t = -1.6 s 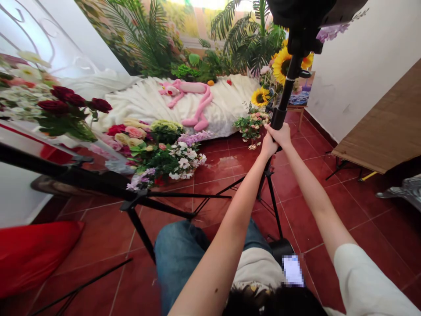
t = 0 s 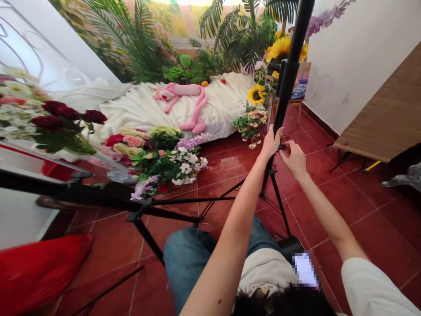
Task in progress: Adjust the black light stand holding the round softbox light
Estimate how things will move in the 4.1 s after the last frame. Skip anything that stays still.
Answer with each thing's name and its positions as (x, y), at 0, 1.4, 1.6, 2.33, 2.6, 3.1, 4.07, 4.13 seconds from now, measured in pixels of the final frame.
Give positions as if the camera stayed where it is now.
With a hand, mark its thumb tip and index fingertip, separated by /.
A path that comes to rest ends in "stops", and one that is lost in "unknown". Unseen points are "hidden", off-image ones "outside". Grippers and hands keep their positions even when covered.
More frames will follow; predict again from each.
black light stand with boxy lamp head: (277, 128) (278, 127) (278, 127) (275, 129) (274, 129) (274, 128) (221, 190) (221, 190)
left hand: (282, 128)/(281, 128) (282, 128)/(280, 130) (281, 129)/(280, 130) (282, 129)/(280, 130) (282, 128)/(280, 130) (282, 129)/(280, 130) (238, 172)/(240, 172) (223, 180)/(226, 181)
right hand: (280, 150)/(282, 147) (281, 156)/(285, 146) (278, 151)/(277, 144) (278, 148)/(278, 147) (278, 146)/(281, 148) (280, 145)/(285, 145) (280, 142)/(292, 151) (280, 142)/(292, 152)

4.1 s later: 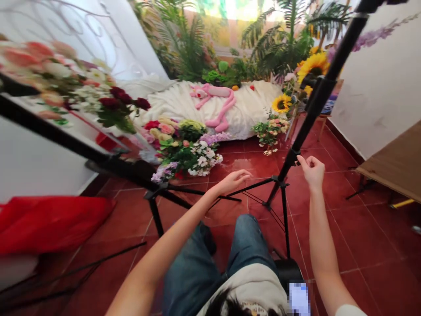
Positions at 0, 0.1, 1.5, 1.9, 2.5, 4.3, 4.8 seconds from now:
black light stand with round lamp: (92, 154) (92, 154) outside outside outside outside outside
left hand: (250, 177)/(252, 178) (234, 182)/(236, 183) (75, 143)/(97, 143) (78, 144)/(98, 145) (79, 143)/(97, 143) (74, 145)/(96, 144) (78, 145)/(96, 143)
right hand: (299, 156)/(310, 168) (299, 156)/(310, 168) (153, 157)/(158, 160) (128, 151)/(117, 151) unknown

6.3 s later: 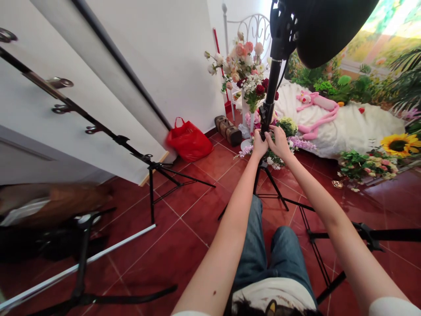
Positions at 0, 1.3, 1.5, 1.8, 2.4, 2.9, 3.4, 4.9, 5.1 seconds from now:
black light stand with round lamp: (264, 130) (264, 132) (263, 131) (263, 132) (264, 132) (263, 133) (263, 133) (272, 134) (272, 134)
left hand: (271, 132)/(264, 132) (271, 131)/(264, 132) (271, 131)/(264, 132) (270, 131)/(263, 131) (270, 131)/(264, 132) (270, 131)/(264, 132) (271, 130)/(264, 132) (316, 187)/(315, 185) (395, 204)/(392, 201)
right hand: (264, 134)/(265, 128) (265, 124)/(268, 131) (266, 123)/(267, 131) unknown

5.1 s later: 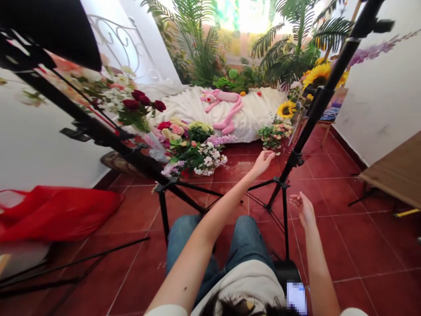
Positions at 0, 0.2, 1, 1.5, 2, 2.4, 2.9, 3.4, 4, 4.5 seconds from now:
left hand: (272, 155)/(272, 153) (309, 141)/(305, 140) (311, 141)/(306, 141) (311, 142)/(306, 142) (311, 142)/(306, 140) (308, 145)/(305, 144) (304, 149)/(302, 142) unknown
right hand: (300, 193)/(299, 200) (304, 196)/(302, 203) (304, 156)/(306, 169) (309, 164)/(309, 167) (309, 98)/(323, 85) (300, 109)/(301, 120) (295, 123)/(296, 127) (301, 148)/(306, 141) (299, 162)/(304, 160) (303, 158)/(305, 157)

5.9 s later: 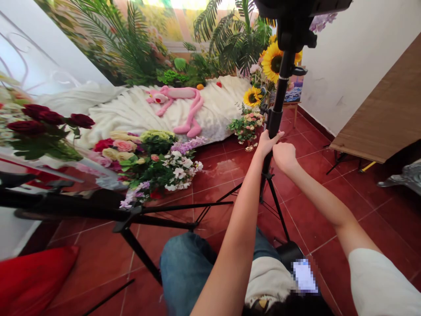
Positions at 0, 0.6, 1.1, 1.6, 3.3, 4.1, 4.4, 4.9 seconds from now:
black light stand with boxy lamp head: (272, 132) (271, 134) (228, 187) stops
black light stand with round lamp: (49, 204) (49, 204) (49, 204) (49, 204) (26, 188) (20, 196) (33, 190) (21, 197)
left hand: (286, 133)/(279, 134) (281, 134)/(278, 132) (205, 195)/(208, 194) unknown
right hand: (263, 147)/(269, 151) (270, 148)/(277, 163) (272, 147)/(276, 161) (276, 146)/(276, 160) (62, 186)/(49, 185) unknown

